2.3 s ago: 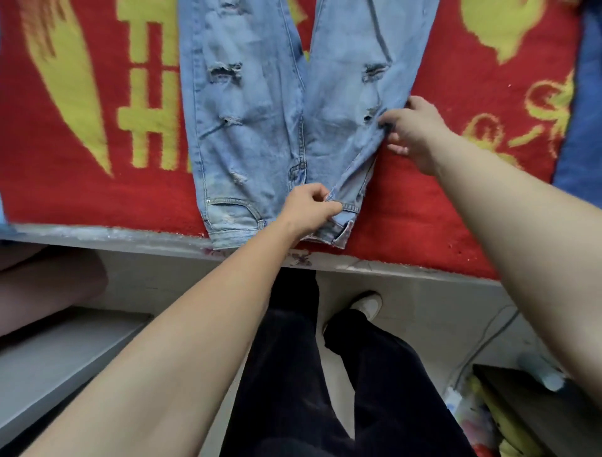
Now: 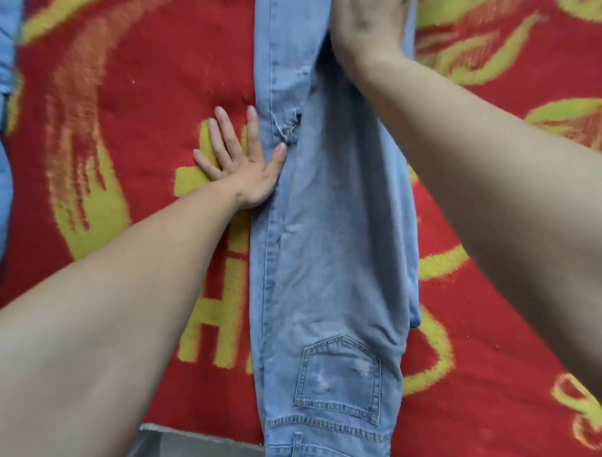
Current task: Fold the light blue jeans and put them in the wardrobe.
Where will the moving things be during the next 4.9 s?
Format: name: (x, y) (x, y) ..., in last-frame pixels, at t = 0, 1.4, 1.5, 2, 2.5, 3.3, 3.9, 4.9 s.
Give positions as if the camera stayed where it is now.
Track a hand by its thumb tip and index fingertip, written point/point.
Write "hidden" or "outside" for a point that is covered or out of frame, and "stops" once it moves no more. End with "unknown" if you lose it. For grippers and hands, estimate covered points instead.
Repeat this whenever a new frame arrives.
light blue ripped jeans: (337, 207) (324, 241) (327, 243) (321, 255) (326, 299) (326, 311) (331, 329) (319, 278)
left hand: (276, 146)/(250, 113) (249, 177)/(252, 177) (276, 217)/(266, 216) (245, 244)/(233, 245) (272, 369)/(265, 378) (265, 387)/(261, 393) outside/(288, 456) (280, 336)/(260, 326)
right hand: outside (369, 200)/(387, 178) (382, 204)/(392, 189) (391, 218)/(405, 215) (366, 366)/(382, 367) (366, 393)/(385, 392) (364, 452)/outside (370, 333)/(396, 322)

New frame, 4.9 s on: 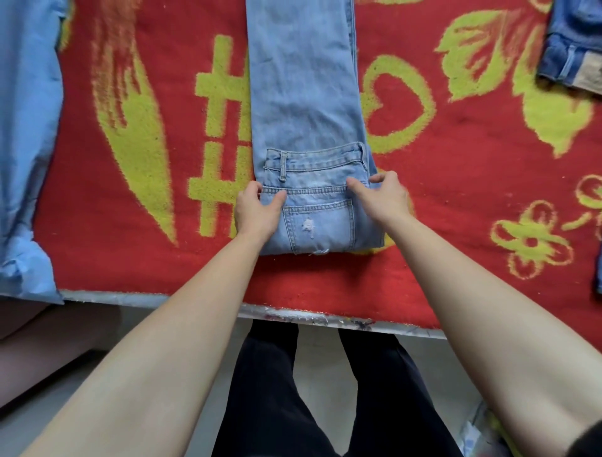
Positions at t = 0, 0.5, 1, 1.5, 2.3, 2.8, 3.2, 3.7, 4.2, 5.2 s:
light blue ripped jeans: (310, 141) (305, 119) (310, 133) (317, 152) (325, 207) (312, 177) (312, 176) (298, 97) (297, 90) (288, 130)
left hand: (283, 190)/(266, 192) (268, 132)/(244, 127) (287, 192)/(261, 179) (297, 260)/(288, 208) (299, 268)/(280, 268) (311, 243)/(297, 201) (290, 264)/(292, 207) (247, 85)/(230, 64) (280, 113)/(265, 91) (270, 182)/(286, 141)
right hand: (350, 180)/(370, 182) (346, 119)/(365, 104) (360, 178)/(373, 186) (342, 256)/(357, 203) (381, 254)/(397, 252) (342, 238)/(348, 191) (363, 244)/(344, 207) (338, 56)/(340, 24) (317, 114)/(328, 83) (322, 168)/(304, 140)

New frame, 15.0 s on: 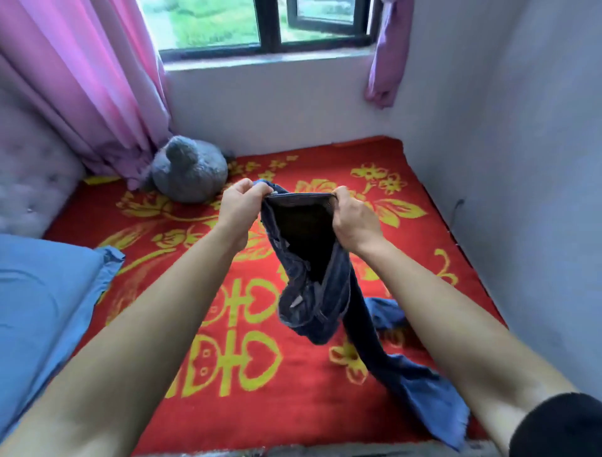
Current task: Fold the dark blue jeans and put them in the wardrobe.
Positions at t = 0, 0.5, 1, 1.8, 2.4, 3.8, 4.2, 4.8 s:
dark blue jeans: (339, 297) (370, 294) (362, 292) (202, 124) (279, 274) (287, 283) (241, 161) (293, 152)
left hand: (270, 188)/(264, 191) (322, 234)/(308, 239) (279, 201)/(289, 193) outside (215, 265)/(204, 256) (246, 271)/(226, 239) (92, 22)/(91, 33) outside
right hand: (339, 202)/(337, 201) (392, 177)/(385, 185) (409, 214)/(396, 205) (330, 114)/(335, 120) (354, 225)/(359, 228) (351, 228)/(373, 228) (315, 12)/outside outside

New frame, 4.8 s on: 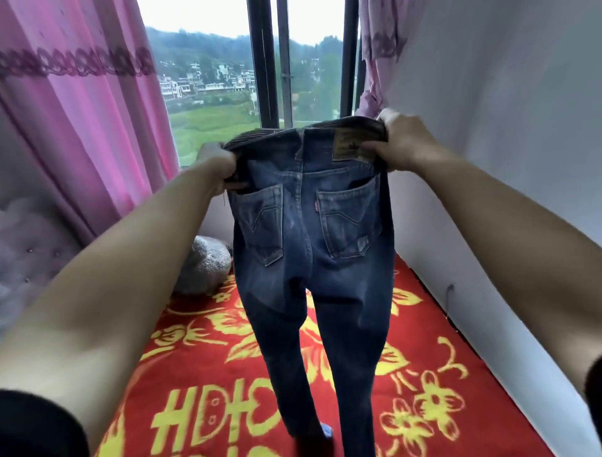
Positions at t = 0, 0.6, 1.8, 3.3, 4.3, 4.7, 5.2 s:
dark blue jeans: (312, 259) (312, 186) outside outside outside outside outside
left hand: (239, 156)/(243, 155) (223, 144)/(235, 118) outside outside outside outside outside
right hand: (365, 146)/(379, 134) (403, 122)/(407, 114) outside outside outside outside outside

